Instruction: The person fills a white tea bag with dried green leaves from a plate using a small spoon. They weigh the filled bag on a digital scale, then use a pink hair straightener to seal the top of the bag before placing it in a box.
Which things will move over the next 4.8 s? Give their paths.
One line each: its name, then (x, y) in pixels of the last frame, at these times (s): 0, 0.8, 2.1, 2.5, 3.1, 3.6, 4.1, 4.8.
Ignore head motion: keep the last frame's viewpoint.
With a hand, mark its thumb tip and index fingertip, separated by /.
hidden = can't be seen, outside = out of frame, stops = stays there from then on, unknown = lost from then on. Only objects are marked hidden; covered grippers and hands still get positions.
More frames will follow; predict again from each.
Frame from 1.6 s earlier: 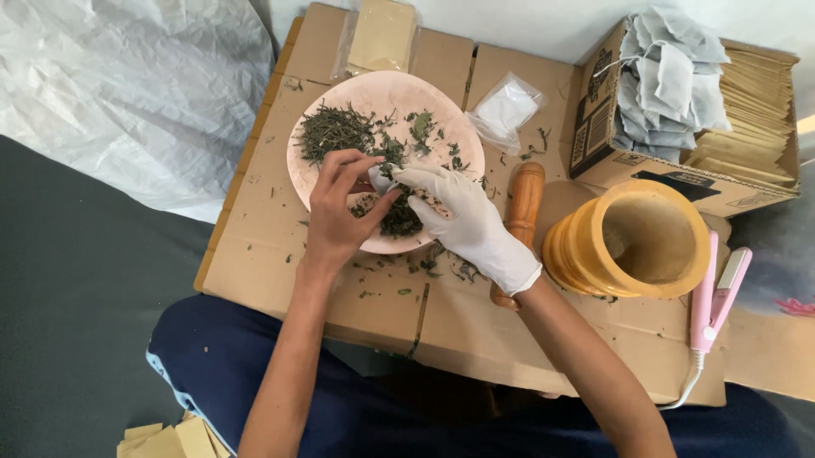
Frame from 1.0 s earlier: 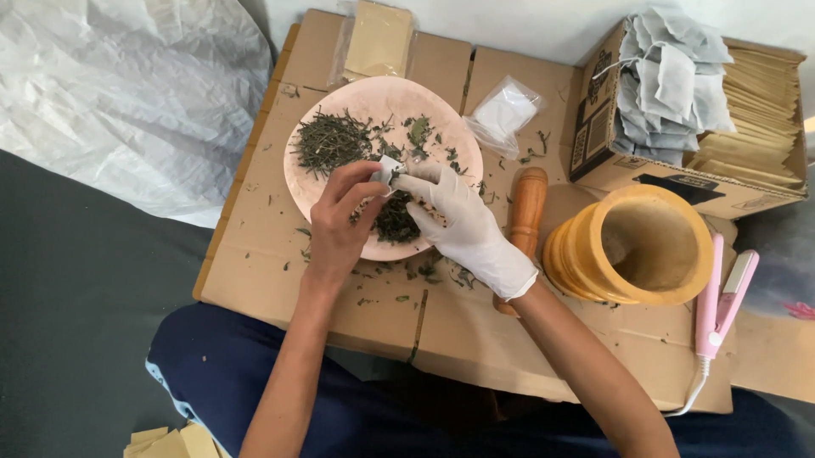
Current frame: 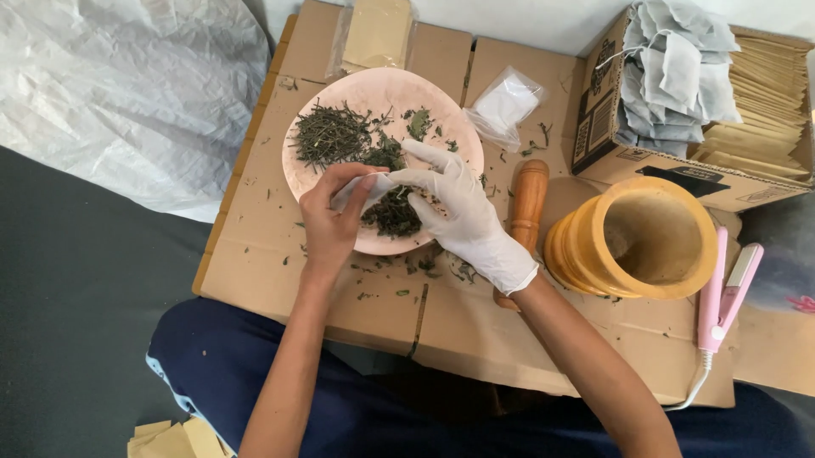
white tea bag: (373, 186) (391, 186) (383, 196) (389, 185) (397, 188) (388, 175) (379, 174) (381, 180)
left hand: (374, 176)/(376, 176) (418, 206)/(392, 164) (401, 198)/(396, 184) (399, 191)/(396, 190) (409, 199)/(414, 197) (384, 181)/(390, 180) (376, 158)/(382, 160) (376, 161)/(382, 164)
right hand: (411, 189)/(389, 173) (421, 180)/(417, 171) (407, 195)/(408, 177) (402, 199)/(409, 178) (398, 189)/(410, 164) (413, 179)/(408, 160) (388, 170)/(390, 167) (406, 173)/(398, 172)

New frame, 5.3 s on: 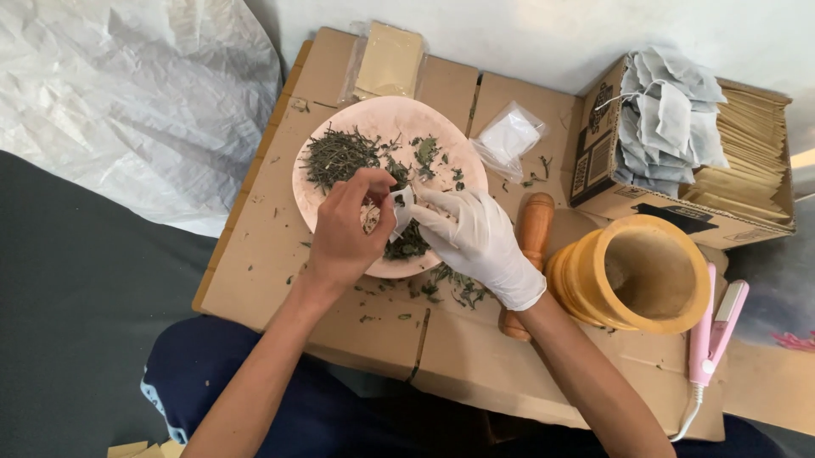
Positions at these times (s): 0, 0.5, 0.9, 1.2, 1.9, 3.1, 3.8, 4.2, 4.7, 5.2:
white tea bag: (401, 211) (388, 218) (395, 215) (406, 221) (406, 216) (410, 211) (412, 202) (411, 198) (405, 191) (398, 195)
left hand: (387, 198)/(395, 187) (380, 196)/(385, 183) (398, 206)/(413, 195) (407, 203)/(419, 188) (400, 204)/(411, 189) (401, 206)/(406, 195) (398, 211)/(405, 201) (399, 210)/(407, 199) (404, 213)/(402, 216) (405, 211)/(397, 215)
right hand: (421, 216)/(405, 205) (391, 204)/(390, 203) (405, 207)/(403, 200) (409, 200)/(410, 201) (416, 200)/(412, 202) (434, 198)/(432, 202) (404, 227)/(415, 205) (402, 231)/(415, 203) (416, 219)/(420, 212) (412, 208)/(409, 213)

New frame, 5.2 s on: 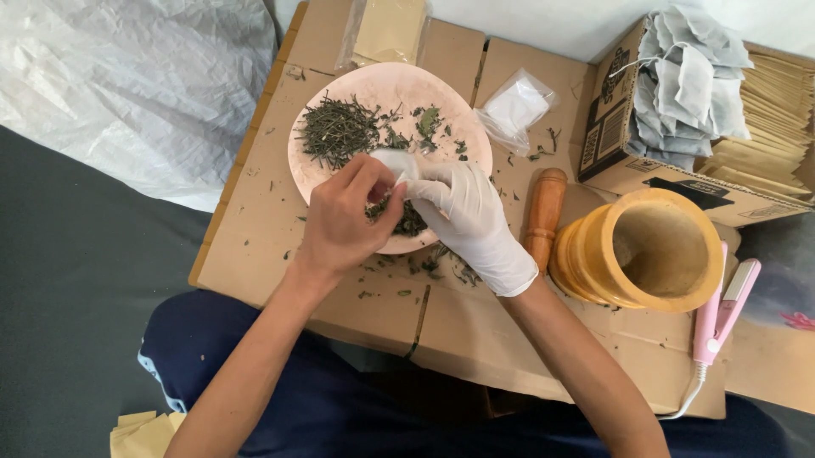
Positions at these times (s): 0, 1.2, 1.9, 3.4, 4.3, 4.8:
white tea bag: (396, 167) (394, 202) (386, 191) (390, 193) (384, 184) (376, 180)
small clear plastic spoon: hidden hidden hidden (431, 201) (434, 194) (456, 190)
left hand: (402, 184)/(394, 188) (403, 234)/(413, 156) (395, 218)/(398, 176) (394, 211)/(392, 182) (390, 204)/(383, 178) (382, 199)/(373, 176)
right hand: (411, 182)/(408, 186) (414, 179)/(405, 181) (465, 166)/(454, 146) (447, 220)/(444, 210) (456, 192)/(452, 182) (491, 202)/(491, 202)

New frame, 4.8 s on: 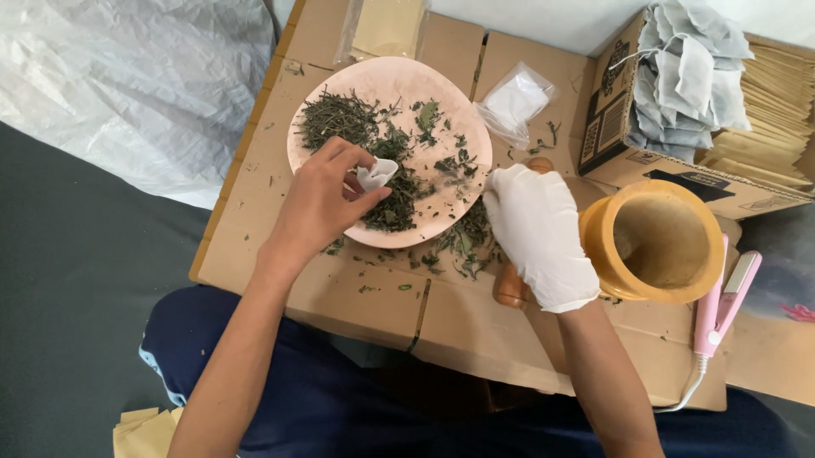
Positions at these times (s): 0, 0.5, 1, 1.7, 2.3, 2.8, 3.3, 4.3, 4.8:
white tea bag: (376, 174) (390, 177) (380, 157) (387, 165) (364, 164) (362, 163) (362, 160) (379, 166) (356, 153)
small clear plastic spoon: (456, 184) (421, 190) (440, 169) (413, 142) (411, 223) (414, 211) (410, 194) (415, 138) (411, 163)
left hand: (382, 194)/(373, 170) (396, 194)/(388, 174) (389, 175)/(372, 149) (398, 186)/(380, 155) (372, 186)/(356, 155) (368, 183)/(354, 154) (369, 181)/(353, 154) (389, 187)/(374, 157) (366, 171)/(347, 146)
right hand: (491, 196)/(491, 196) (440, 198)/(436, 186) (472, 173)/(468, 161) (465, 167)/(454, 159) (458, 224)/(444, 222) (451, 213)/(437, 211) (438, 201)/(432, 197) (466, 161)/(451, 158) (469, 167)/(452, 168)

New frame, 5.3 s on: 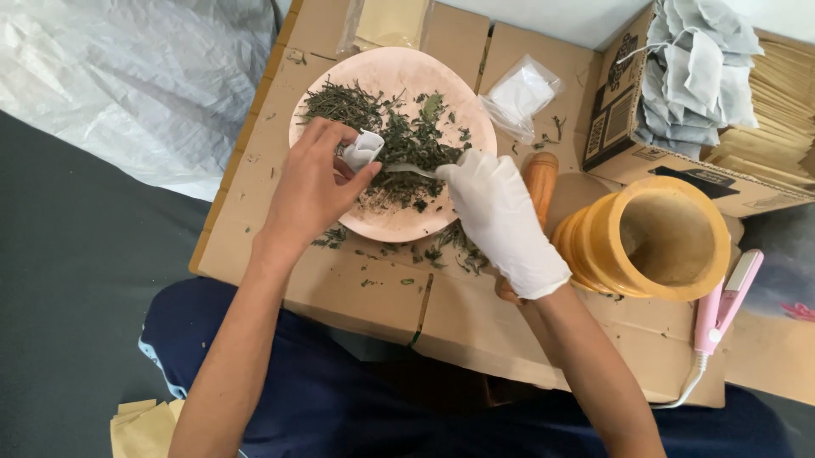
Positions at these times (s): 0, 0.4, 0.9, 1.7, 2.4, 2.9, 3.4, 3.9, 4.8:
white tea bag: (363, 150) (374, 156) (385, 161) (400, 170) (396, 153) (395, 155) (395, 156) (396, 157) (413, 174)
small clear plastic spoon: (410, 169) (425, 147) (441, 156) (434, 187) (446, 145) (441, 132) (422, 138) (437, 125) (433, 148)
left hand: (373, 168)/(354, 140) (385, 173)/(367, 149) (394, 175)/(381, 154) (410, 184)/(396, 165) (410, 170)/(390, 143) (411, 171)/(390, 143) (411, 171)/(390, 144) (408, 172)/(393, 151) (419, 182)/(414, 171)
right hand: (465, 186)/(453, 177) (466, 159)/(472, 166) (481, 170)/(485, 176) (459, 202)/(451, 194) (484, 160)/(478, 144) (483, 161)/(469, 149) (481, 165)/(461, 154) (500, 153)/(475, 144) (433, 172)/(424, 167)

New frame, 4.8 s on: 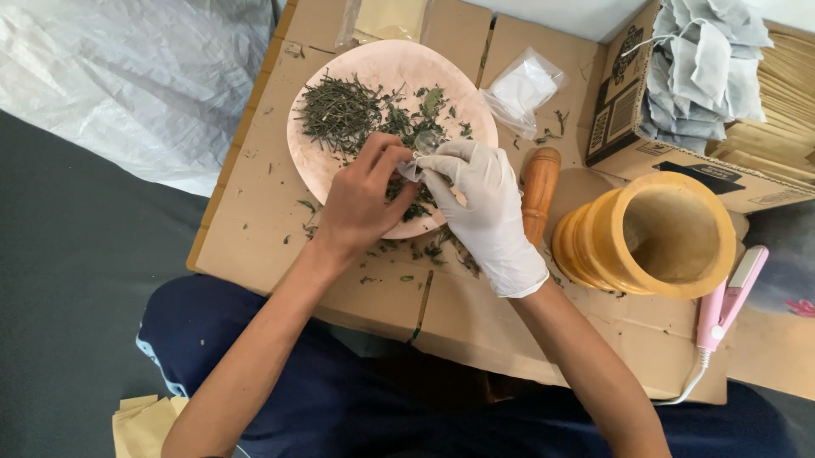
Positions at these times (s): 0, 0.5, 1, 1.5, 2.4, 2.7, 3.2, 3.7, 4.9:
white tea bag: (409, 168) (409, 157) (423, 167) (405, 155) (392, 149) (394, 150) (393, 149) (333, 110) (396, 157)
small clear plastic spoon: (429, 141) (429, 143) (429, 141) (432, 142) (427, 145) (429, 143) (431, 140) (384, 108) hidden
left hand: (416, 176)/(410, 166) (417, 175)/(416, 177) (432, 182)/(411, 170) (420, 164)/(396, 158) (400, 155)/(383, 150) (403, 164)/(387, 148) (407, 164)/(385, 132) (345, 125)/(316, 101) (408, 178)/(402, 134)
right hand: (430, 166)/(420, 161) (426, 169)/(426, 165) (447, 155)/(448, 145) (452, 148)/(450, 143) (444, 156)/(441, 146) (446, 156)/(446, 148) (450, 145)/(453, 137) (396, 110)/(397, 100) (406, 153)/(412, 133)

